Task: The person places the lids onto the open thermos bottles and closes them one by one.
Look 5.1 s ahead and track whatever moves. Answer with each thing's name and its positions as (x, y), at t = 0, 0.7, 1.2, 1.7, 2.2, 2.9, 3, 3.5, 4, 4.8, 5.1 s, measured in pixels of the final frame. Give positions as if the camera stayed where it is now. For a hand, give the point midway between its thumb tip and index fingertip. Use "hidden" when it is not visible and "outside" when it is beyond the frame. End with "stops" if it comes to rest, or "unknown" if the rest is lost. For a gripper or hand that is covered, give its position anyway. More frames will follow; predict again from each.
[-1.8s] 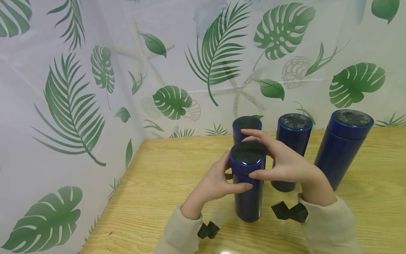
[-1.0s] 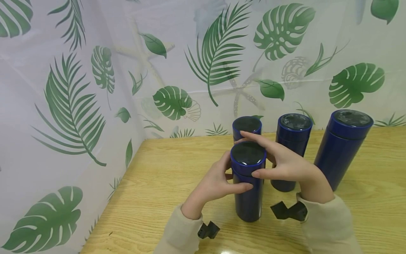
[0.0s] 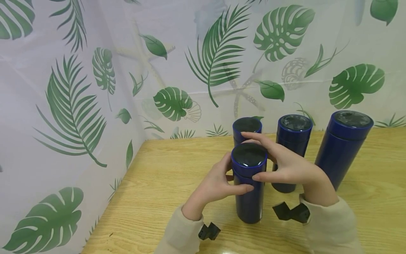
right hand: (250, 152) (247, 153) (249, 153) (245, 154) (248, 155) (249, 155) (249, 157) (249, 161) (250, 154) (253, 158) (250, 153)

